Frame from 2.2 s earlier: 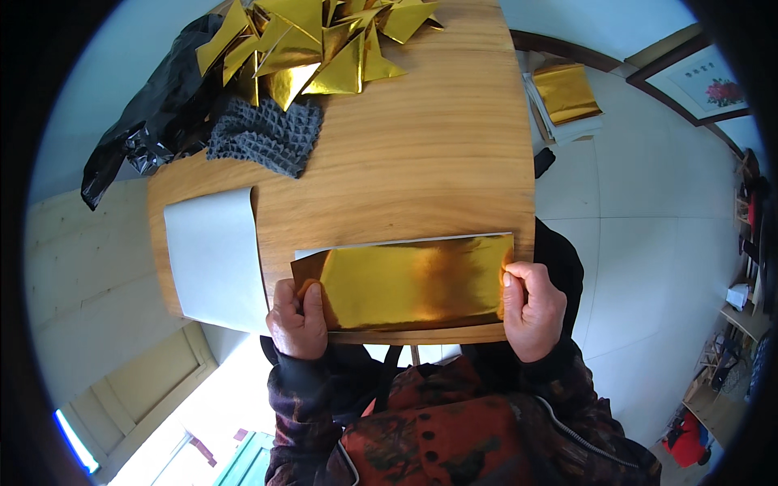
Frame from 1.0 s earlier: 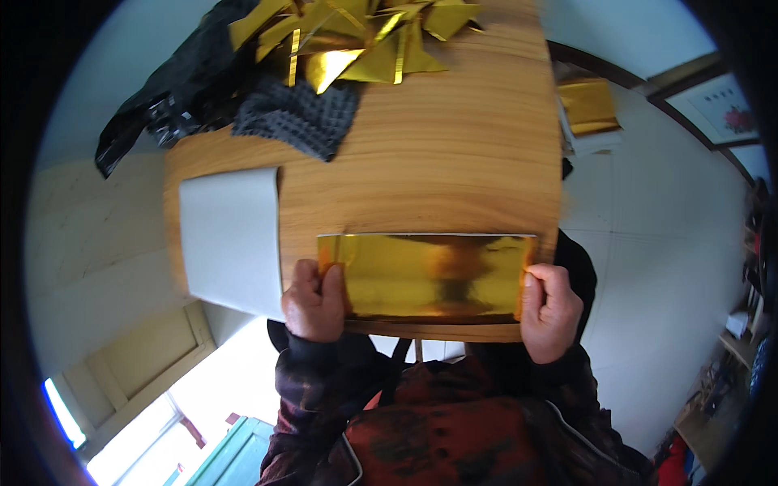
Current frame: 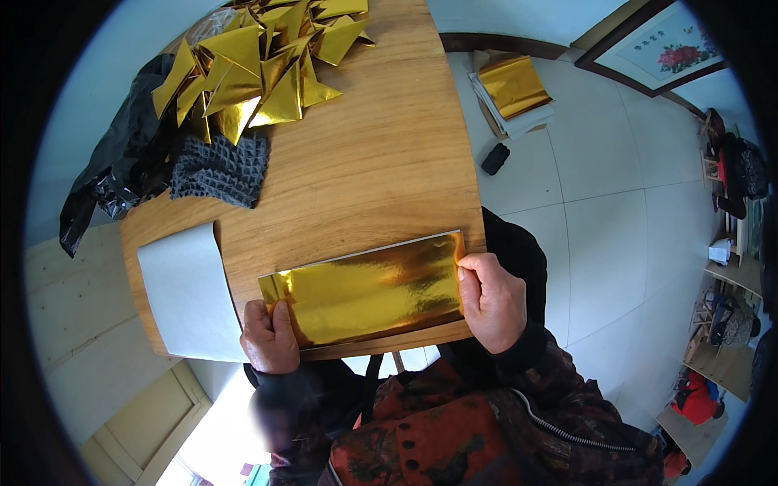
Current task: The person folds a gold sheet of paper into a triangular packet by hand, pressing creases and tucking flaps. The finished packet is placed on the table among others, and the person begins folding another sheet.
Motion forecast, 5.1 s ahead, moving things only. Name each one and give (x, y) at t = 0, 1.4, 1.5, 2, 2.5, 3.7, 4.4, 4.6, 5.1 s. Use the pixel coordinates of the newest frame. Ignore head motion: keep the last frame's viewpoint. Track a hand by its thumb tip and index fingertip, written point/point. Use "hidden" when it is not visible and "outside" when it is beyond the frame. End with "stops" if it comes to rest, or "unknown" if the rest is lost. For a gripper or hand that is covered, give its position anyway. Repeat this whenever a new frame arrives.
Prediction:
gold foil paper sheet: (365, 290) (365, 285) (364, 285) (363, 278) (357, 273) (356, 275) (358, 286) (362, 291) (366, 295)
left hand: (276, 300)/(273, 311) (281, 294)/(274, 303) (281, 294)/(273, 303) (286, 285)/(275, 294) (321, 290)/(300, 265) (364, 344)/(323, 316) (447, 319)/(424, 261) (452, 329)/(427, 269) (454, 335)/(426, 276)
right hand: (460, 269)/(468, 268) (462, 258)/(465, 252) (460, 258)/(465, 251) (451, 252)/(468, 242) (447, 240)/(461, 231) (441, 236)/(454, 223) (444, 256)/(462, 247) (448, 263)/(465, 259) (453, 269)/(465, 264)

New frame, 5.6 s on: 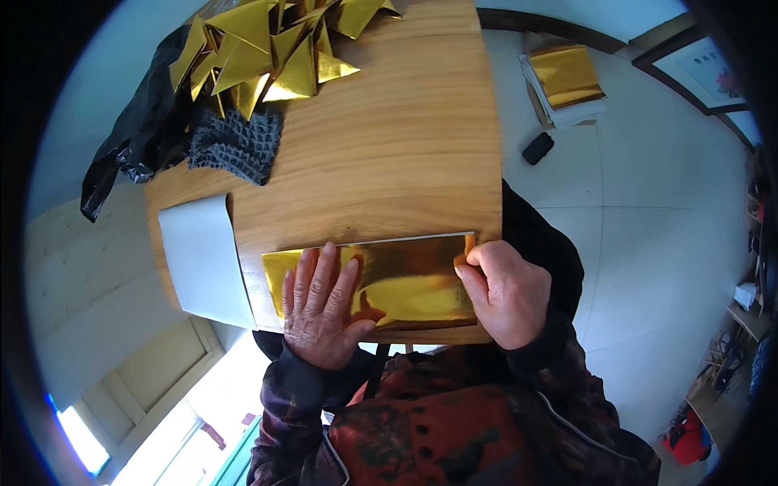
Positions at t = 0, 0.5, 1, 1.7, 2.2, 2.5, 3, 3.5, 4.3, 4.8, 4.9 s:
gold foil paper sheet: (374, 282) (385, 285) (398, 286) (395, 286) (396, 287) (396, 287) (395, 288) (395, 288) (396, 288) (388, 288) (387, 287)
left hand: (380, 321)/(354, 259) (397, 322)/(379, 256) (406, 323)/(391, 259) (433, 290)/(443, 229) (442, 271)/(445, 251) (444, 271)/(448, 260) (442, 268)/(460, 238) (443, 272)/(459, 240) (444, 259)/(457, 243) (448, 246)/(459, 237) (449, 244)/(459, 238)
right hand: (461, 268)/(477, 268) (470, 267)/(497, 256) (481, 269)/(504, 262) (482, 265)/(503, 263) (477, 271)/(499, 266) (476, 273)/(497, 264) (484, 269)/(496, 260) (482, 268)/(493, 262) (487, 263)/(494, 264) (482, 251)/(492, 253) (483, 250)/(493, 248)

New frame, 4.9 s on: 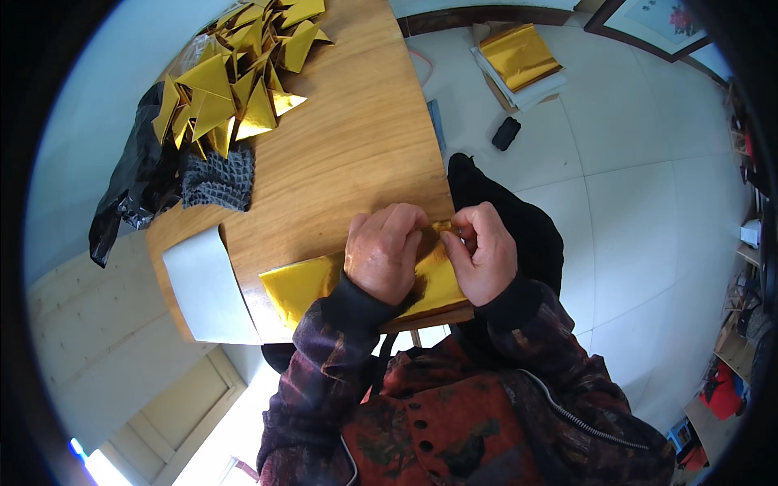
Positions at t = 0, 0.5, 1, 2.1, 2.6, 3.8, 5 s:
gold foil paper sheet: (365, 282) (364, 279) (359, 265) (362, 254) (358, 249) (376, 247) (365, 269)
left hand: (414, 233)/(420, 224) (417, 223)/(419, 223) (417, 220)/(421, 213) (448, 329)/(465, 285) (459, 331)/(467, 286) (382, 282)/(328, 254) (331, 276)/(286, 246)
right hand: (450, 234)/(457, 229) (447, 224)/(448, 217) (445, 213)/(446, 201) (440, 201)/(442, 195) (447, 197)/(452, 186) (464, 204)/(465, 193) (458, 225)/(455, 212)

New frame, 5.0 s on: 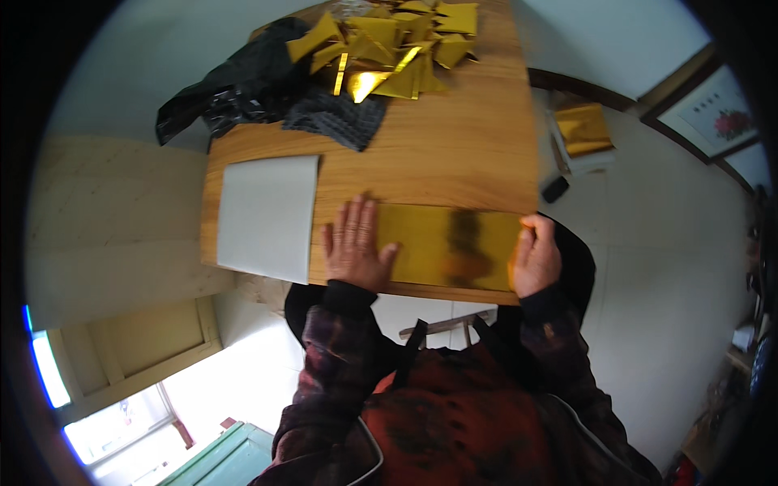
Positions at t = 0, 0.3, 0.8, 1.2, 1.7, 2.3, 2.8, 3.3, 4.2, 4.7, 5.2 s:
gold foil paper sheet: (438, 245) (441, 242) (440, 235) (444, 231) (445, 228) (445, 231) (441, 237) (415, 244) (411, 255) (418, 254) (416, 246)
left hand: (396, 247)/(370, 202) (442, 258)/(423, 210) (391, 288)/(380, 246) (382, 279)/(374, 240) (379, 277)/(371, 239) (393, 281)/(370, 239) (384, 291)/(375, 246) (410, 297)/(421, 249) (436, 301)/(458, 289) (436, 306)/(455, 297) (440, 302)/(441, 293)
right hand: (525, 231)/(527, 220) (521, 225)/(525, 215) (524, 217)/(528, 210) (524, 217)/(534, 203) (454, 309)/(473, 263) (514, 275)/(537, 242) (506, 275)/(526, 239) (483, 319)/(499, 280) (518, 262)/(514, 254) (512, 273)/(507, 265) (509, 279)/(507, 267)

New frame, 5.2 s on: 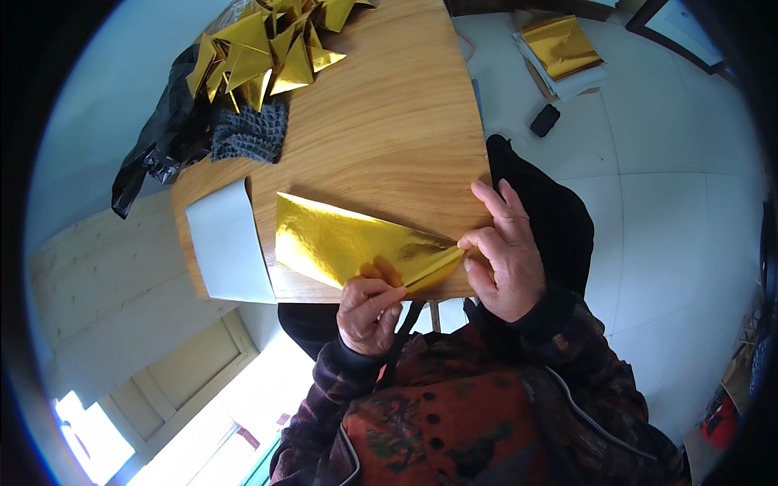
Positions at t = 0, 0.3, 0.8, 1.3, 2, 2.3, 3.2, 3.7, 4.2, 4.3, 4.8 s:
gold foil paper sheet: (359, 247) (356, 241) (351, 237) (352, 236) (354, 234) (353, 233) (347, 227) (350, 219) (358, 217) stops
left hand: (404, 298)/(401, 290) (381, 268)/(376, 271) (383, 249)/(376, 255) (389, 247)/(375, 257) (391, 241)/(373, 252) (390, 240)/(373, 252) (369, 273)/(368, 259) (396, 284)/(387, 259) (389, 280)/(389, 257) stops
right hand: (480, 259)/(472, 247) (471, 247)/(473, 243) (470, 236)/(477, 241) (475, 238)/(479, 242) (423, 302)/(405, 252) (426, 302)/(410, 249) (439, 280)/(394, 260) (445, 271)/(400, 247) (499, 256)/(485, 212) (512, 257)/(510, 206) (410, 297)/(388, 246)

